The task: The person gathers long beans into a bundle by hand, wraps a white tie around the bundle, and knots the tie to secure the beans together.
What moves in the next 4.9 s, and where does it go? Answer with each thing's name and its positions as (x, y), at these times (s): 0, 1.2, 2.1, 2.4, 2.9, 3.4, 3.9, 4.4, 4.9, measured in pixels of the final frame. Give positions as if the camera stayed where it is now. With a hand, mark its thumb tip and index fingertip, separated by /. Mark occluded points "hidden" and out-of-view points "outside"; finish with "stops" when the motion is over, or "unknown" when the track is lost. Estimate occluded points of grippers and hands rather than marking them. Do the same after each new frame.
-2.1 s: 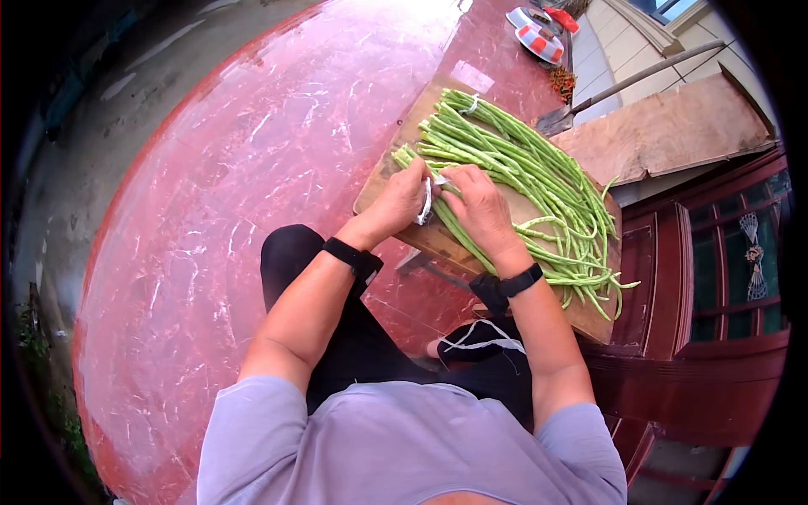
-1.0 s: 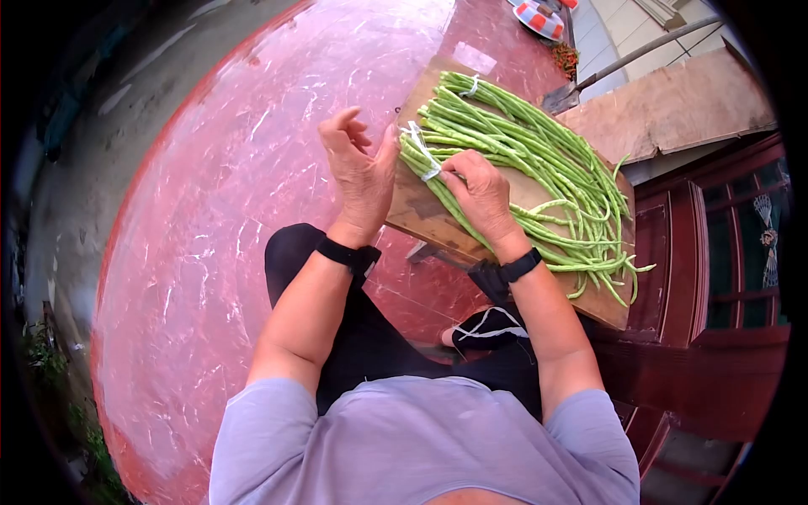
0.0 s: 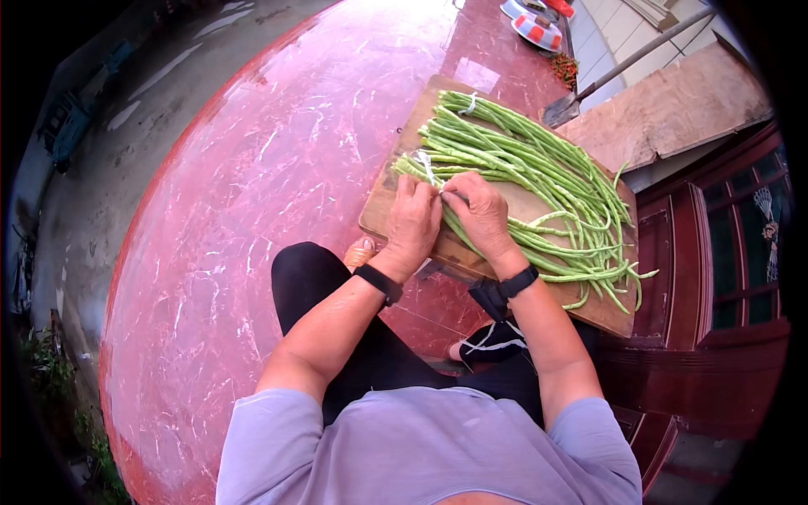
tied bundle of long beans: (460, 227) (460, 229) (471, 223) (476, 213) (500, 226) (523, 215) (533, 221) (546, 224) (510, 225)
white tie strip: (431, 173) (431, 179) (434, 192) (439, 186) (448, 186) (444, 178) (445, 183) (450, 185) (407, 171)
left hand: (438, 199)/(434, 193) (417, 205)/(422, 199) (422, 223)/(412, 219) (450, 236)/(443, 240) (483, 204)/(493, 192) (480, 180)/(501, 175) (475, 177)/(504, 180) (476, 183)/(503, 183) (442, 167)/(461, 167)
right hand: (448, 195)/(449, 189) (448, 187)/(447, 185) (475, 248)/(481, 199) (484, 233)/(483, 197) (506, 252)/(514, 209) (604, 259)/(608, 235) (582, 268)/(540, 256) (660, 263)/(637, 233) (624, 286)/(602, 265)

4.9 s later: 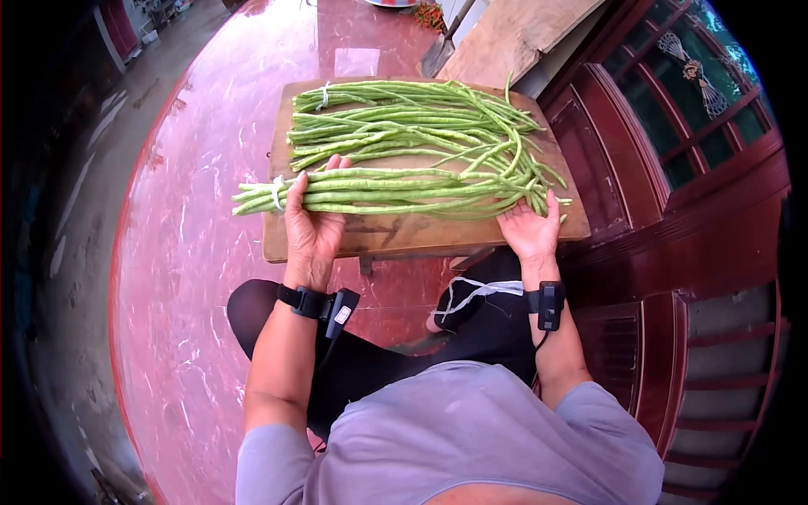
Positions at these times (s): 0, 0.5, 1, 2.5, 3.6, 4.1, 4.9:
tied bundle of long beans: (398, 191) (382, 215) (354, 222) (344, 220) (343, 218) (347, 224) (382, 239)
white tie strip: (278, 192) (270, 200) (270, 196) (280, 205) (283, 195) (279, 200) (285, 207)
pile of loose long beans: (398, 130) (398, 130) (398, 130) (398, 130) (395, 156) (410, 162) (410, 162)
left hand: (302, 173)/(325, 161) (295, 185)/(299, 183) (294, 191)/(304, 192) (300, 194)/(310, 194) (300, 190)/(309, 191) (303, 194)/(313, 191) (354, 205)/(362, 190)
right hand: (552, 190)/(520, 181) (567, 172)/(548, 167) (448, 178)/(455, 176) (370, 142)/(363, 133) (350, 145)/(373, 141) (381, 143)/(387, 127) (444, 270)/(376, 237)

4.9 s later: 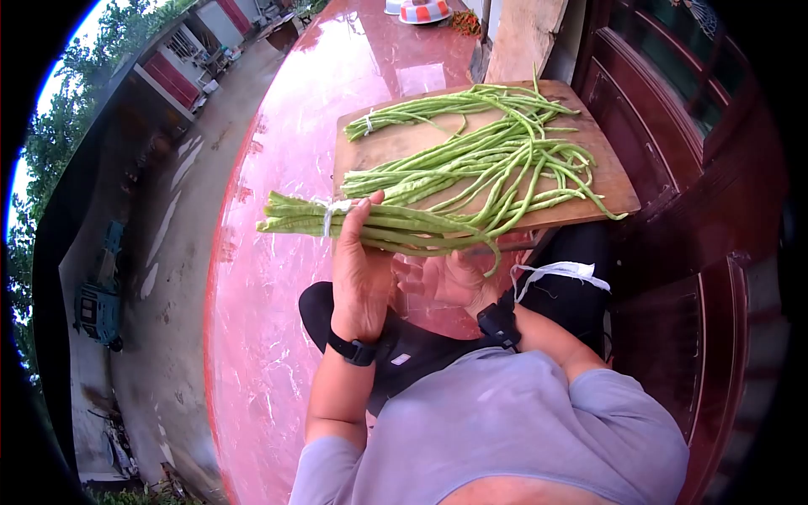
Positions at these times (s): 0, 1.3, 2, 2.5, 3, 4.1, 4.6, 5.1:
tied bundle of long beans: (391, 227) (445, 103) (449, 116) (453, 122) stops
white tie strip: (332, 215) (356, 127) (383, 132) (381, 140) stops
pile of loose long beans: (454, 164) (454, 164) (454, 164) (454, 164) (454, 164) (455, 175) (466, 178) (467, 178)
left hand: (362, 204)/(376, 193) (370, 112)/(380, 113) (393, 118)/(402, 128) (370, 149)/(378, 149) (410, 227)/(422, 225) (396, 207)/(397, 158) (390, 202)/(398, 161) (390, 202)/(400, 164)
right hand: (454, 250)/(403, 230) (533, 51)/(516, 40) (517, 78)/(506, 86) (488, 135)/(512, 151) (456, 208)/(453, 195) (447, 156)/(462, 151) (502, 136)/(520, 149) (553, 129)/(556, 125)

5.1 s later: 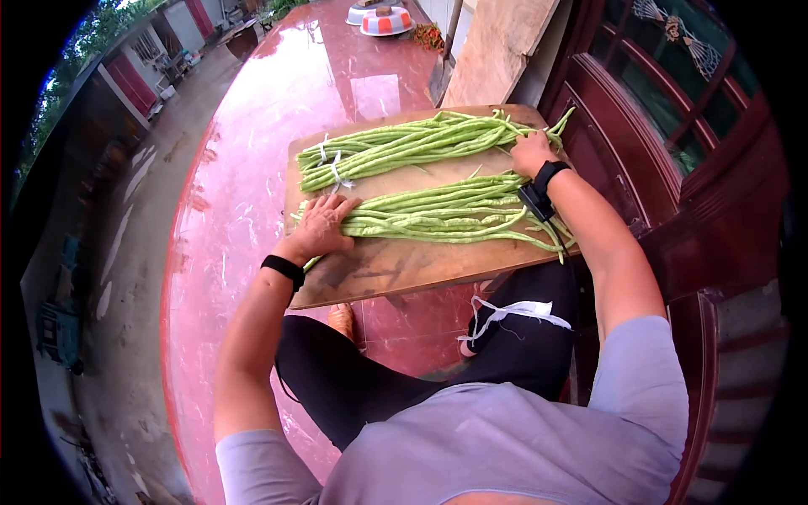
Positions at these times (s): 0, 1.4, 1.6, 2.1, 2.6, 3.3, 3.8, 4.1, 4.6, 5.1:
untied handful of long beans: hidden hidden hidden (390, 228) (359, 270) (381, 280) (385, 278) (385, 280) (355, 305) (325, 295)
left hand: (346, 244)/(357, 201) (427, 324)/(421, 313) (440, 323)/(436, 319) (360, 255)/(371, 247) (293, 246)/(336, 230) (295, 260)/(310, 252) (298, 259)/(313, 255) (298, 258)/(316, 256) (280, 264)/(300, 259) (299, 257)/(334, 264)
right hand: (520, 160)/(523, 155) (457, 272)/(457, 256) (456, 258)/(454, 242) (402, 224)/(405, 215) (390, 273)/(383, 268) (480, 235)/(474, 230) (492, 234)/(486, 228) (499, 193)/(497, 189) (431, 253)/(425, 239) (381, 251)/(384, 245)

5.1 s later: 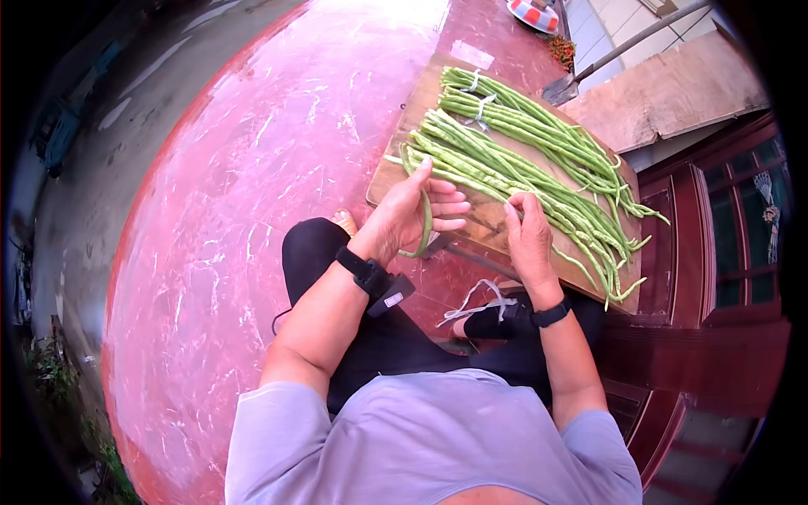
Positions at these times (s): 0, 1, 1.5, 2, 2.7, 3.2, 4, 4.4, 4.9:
untied handful of long beans: (425, 212) (437, 215) (446, 223) (440, 210) (462, 207) (452, 204) (437, 217) (439, 221) (454, 213)
left hand: (424, 158)/(455, 187) (405, 131)/(440, 128) (441, 161)/(471, 171) (442, 158)/(466, 173) (446, 149)/(476, 151) (400, 136)/(416, 157) (437, 163)/(445, 177) (441, 173)/(457, 185) (442, 160)/(464, 160)
right hand: (508, 206)/(512, 202) (471, 297)/(471, 289) (512, 200)/(515, 186) (507, 186)/(518, 174) (485, 238)/(499, 219) (599, 258)/(598, 243) (536, 229)/(545, 210) (517, 231)/(521, 220) (499, 270)/(505, 256)

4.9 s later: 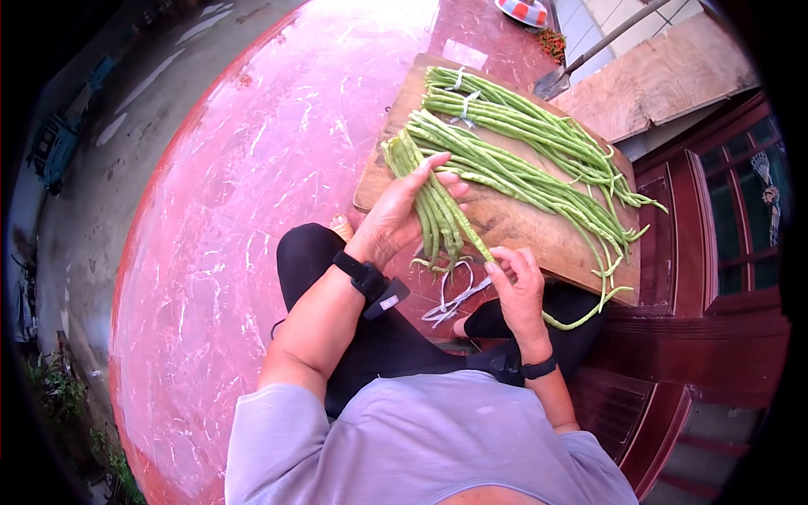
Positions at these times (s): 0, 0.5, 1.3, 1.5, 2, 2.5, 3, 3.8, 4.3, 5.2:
untied handful of long beans: (439, 212) (427, 208) (420, 222) (422, 222) (427, 213) (439, 204) (428, 223) (417, 225) (414, 213) (429, 214)
left hand: (423, 161)/(447, 159) (410, 145)/(432, 166) (407, 169)/(420, 177) (408, 169)/(423, 177) (412, 165)/(430, 166) (426, 159)/(445, 154) (425, 167)/(426, 176) (386, 158)/(390, 165) (405, 159)/(412, 162) (422, 160)/(441, 171)
right hand: (489, 268)/(494, 253) (448, 296)/(449, 279) (496, 193)/(503, 173) (486, 198)/(497, 185) (483, 215)/(491, 208) (472, 239)/(472, 235) (448, 256)/(458, 247) (467, 325)/(481, 317) (459, 187)/(461, 171) (440, 214)/(457, 202)

